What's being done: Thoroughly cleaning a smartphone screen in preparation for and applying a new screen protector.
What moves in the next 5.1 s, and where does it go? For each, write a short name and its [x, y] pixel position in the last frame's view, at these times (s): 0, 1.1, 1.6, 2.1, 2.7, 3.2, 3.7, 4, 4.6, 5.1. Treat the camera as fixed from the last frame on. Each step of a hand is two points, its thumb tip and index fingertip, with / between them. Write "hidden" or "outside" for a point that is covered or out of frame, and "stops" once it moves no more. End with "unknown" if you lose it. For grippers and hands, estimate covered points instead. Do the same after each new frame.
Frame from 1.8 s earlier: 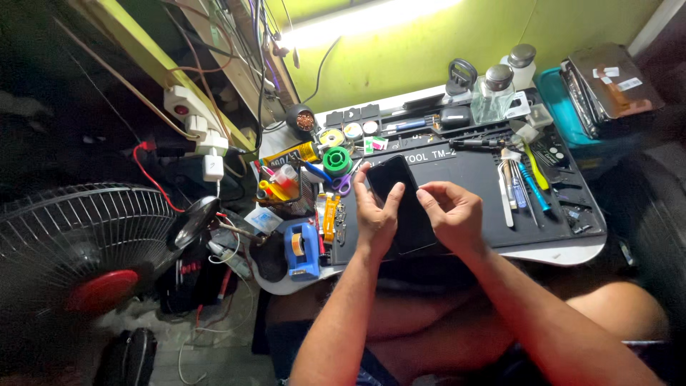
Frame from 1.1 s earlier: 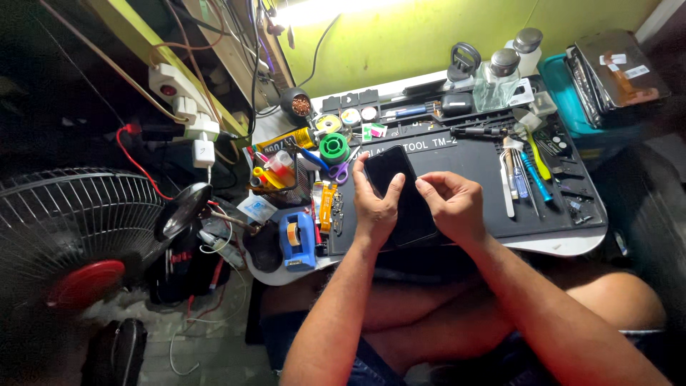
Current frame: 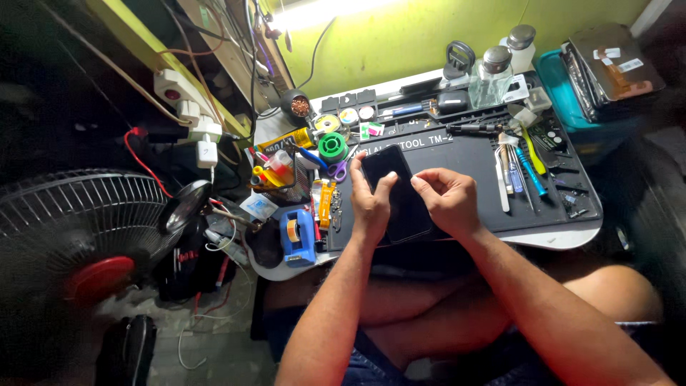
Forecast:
black smartphone: [397, 193] [399, 195] [407, 197] [377, 194] [375, 198] [380, 209] stops
small white cleaning wipe: [525, 118] [518, 114] [400, 184] [370, 179] [367, 185] [371, 171] [370, 175] [369, 177] [367, 182] [363, 201]
left hand: [392, 172]/[364, 153] [371, 173]/[371, 151] [370, 170]/[377, 152] [338, 170]/[373, 153] [342, 169]/[375, 161] [365, 183]/[388, 176] [362, 174]/[377, 182] [365, 176]/[383, 181] [360, 176]/[392, 177] [351, 176]/[389, 174]
right hand: [415, 180]/[415, 178] [526, 116]/[527, 114] [413, 192]/[404, 189] [372, 218]/[374, 180] [382, 244]/[370, 195] [386, 213]/[373, 176] [378, 272]/[349, 237] [373, 272]/[352, 235] [381, 210]/[371, 169] [378, 231]/[364, 182]

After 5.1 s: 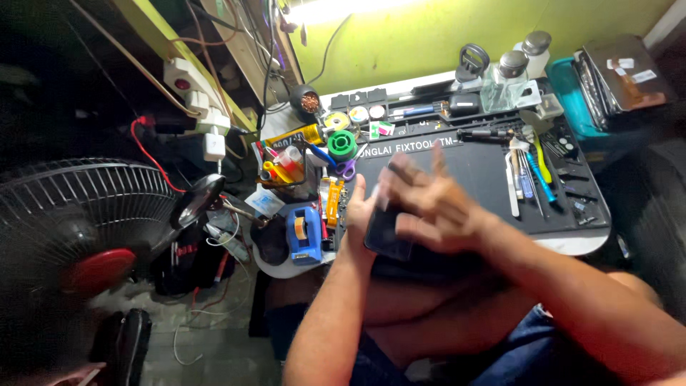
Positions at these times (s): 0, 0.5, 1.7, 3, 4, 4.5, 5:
black smartphone: [393, 210] [393, 212] [396, 210] [396, 208] [406, 217] stops
small white cleaning wipe: [381, 199] [374, 198] hidden [418, 197] [411, 192] stops
left hand: [364, 174]/[403, 173] [360, 173]/[405, 170] [362, 174]/[406, 175] [379, 178]/[415, 178] [410, 187]/[414, 185] [405, 184]/[409, 188] [403, 186]/[415, 197]
right hand: [393, 230]/[380, 181] [393, 234]/[373, 202] [394, 244]/[371, 207] [426, 190]/[426, 183] [414, 192]/[411, 159] [428, 191]/[401, 185] [415, 192]/[409, 201]

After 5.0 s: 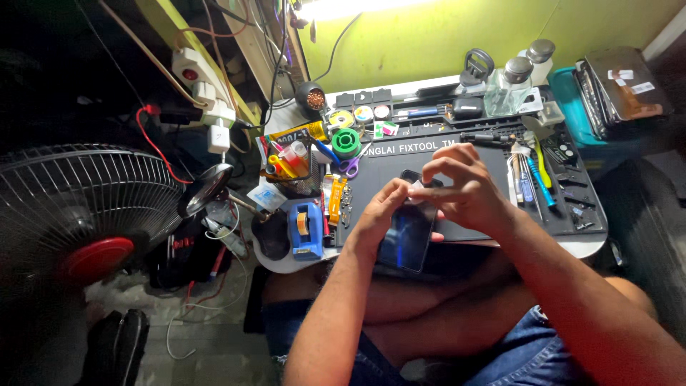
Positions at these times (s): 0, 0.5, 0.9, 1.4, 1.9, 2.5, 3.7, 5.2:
black smartphone: [408, 221] [407, 219] [407, 220] [408, 223] [403, 214] [388, 207] [396, 197] [396, 200]
small white cleaning wipe: [416, 190] [415, 186] [418, 186] [413, 192] [422, 184] [398, 217] [372, 220] [379, 216]
left hand: [406, 185]/[418, 196] [396, 178]/[408, 192] [391, 177]/[411, 192] [417, 187]/[425, 195] [370, 175]/[398, 165] [365, 176]/[409, 170] [384, 164]/[402, 181] [384, 180]/[401, 180]
right hand: [418, 192]/[412, 200] [421, 185]/[418, 195] [423, 185]/[422, 195] [417, 190]/[415, 199] [429, 185]/[419, 187] [404, 256]/[397, 221] [383, 276]/[368, 228] [398, 264]/[375, 225]

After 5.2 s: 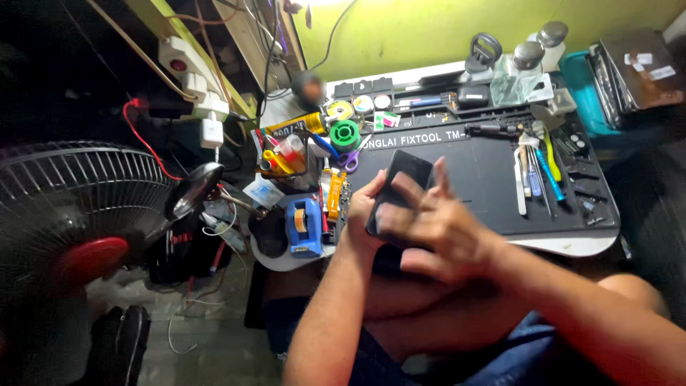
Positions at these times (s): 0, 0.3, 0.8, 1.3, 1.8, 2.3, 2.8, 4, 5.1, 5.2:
small white cleaning wipe: [382, 216] [388, 216] [372, 223] [407, 185] [395, 207] [380, 213] [408, 161] [383, 189] [374, 220] [384, 190]
left hand: [386, 176]/[405, 175] [392, 169]/[427, 176] [387, 159]/[411, 168] [386, 170]/[410, 178] [383, 171]/[412, 176] [389, 177]/[411, 172] [390, 174]/[412, 175] [377, 176]/[401, 173] [387, 171]/[411, 166] [387, 171]/[412, 165]
right hand: [401, 265]/[378, 225] [406, 260]/[386, 222] [383, 279]/[369, 230] [408, 226]/[404, 188] [408, 248]/[395, 208] [391, 270]/[373, 215] [403, 195]/[406, 160] [383, 244]/[375, 194] [384, 265]/[373, 223] [389, 230]/[383, 191]

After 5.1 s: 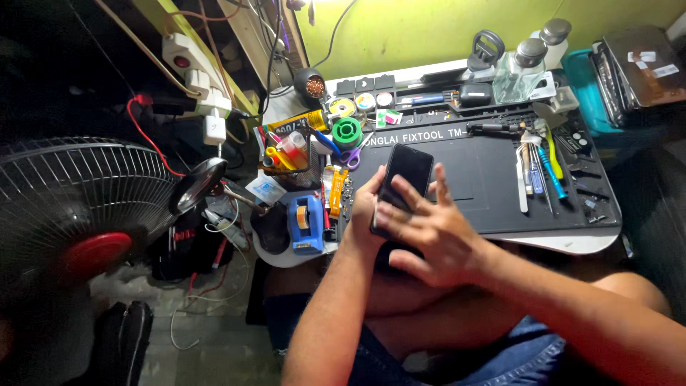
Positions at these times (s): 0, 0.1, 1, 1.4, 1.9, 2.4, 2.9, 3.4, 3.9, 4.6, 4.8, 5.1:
small white cleaning wipe: [377, 217] [387, 186] [413, 183] [392, 203] [378, 223] [400, 160] [430, 171] [397, 223] [405, 202] [378, 218] [390, 194] [401, 185]
left hand: [390, 168]/[414, 163] [390, 168]/[415, 162] [390, 176]/[408, 167] [391, 172]/[409, 164] [397, 167]/[425, 175] [394, 172]/[413, 163] [395, 176]/[411, 164] [390, 167]/[429, 169] [392, 173]/[406, 161] [401, 166]/[434, 169] [389, 167]/[410, 164] [396, 163]/[412, 175]
right hand: [387, 261]/[377, 219] [392, 226]/[386, 187] [420, 221]/[412, 186] [407, 245]/[390, 204] [391, 279]/[374, 229] [401, 195]/[396, 162] [427, 207]/[428, 173] [414, 267]/[396, 228] [419, 240]/[405, 206] [393, 253]/[376, 221] [392, 239]/[387, 198] [400, 224]/[399, 189]

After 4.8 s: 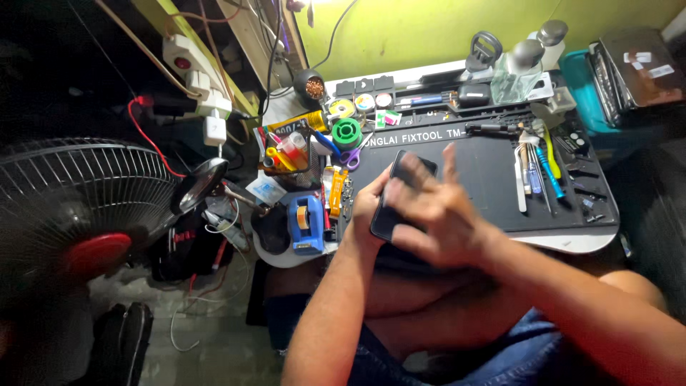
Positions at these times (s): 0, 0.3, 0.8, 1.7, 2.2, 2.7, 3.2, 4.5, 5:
small white cleaning wipe: [389, 192] [399, 183] [393, 185] [409, 175] [393, 189] [381, 195] [388, 193] [385, 207] [386, 215]
left hand: [388, 166]/[408, 163] [395, 161]/[411, 173] [390, 169]/[407, 178] [391, 173]/[413, 169] [388, 172]/[411, 171] [389, 174]/[410, 171] [392, 174]/[412, 170] [391, 173]/[416, 173] [390, 175]/[396, 154]
right hand: [391, 237]/[386, 196] [399, 222]/[397, 187] [401, 219]/[390, 188] [413, 196]/[403, 182] [399, 193]/[395, 191] [392, 201]/[384, 205] [399, 207]/[387, 198] [403, 226]/[383, 217] [404, 237]/[386, 228]

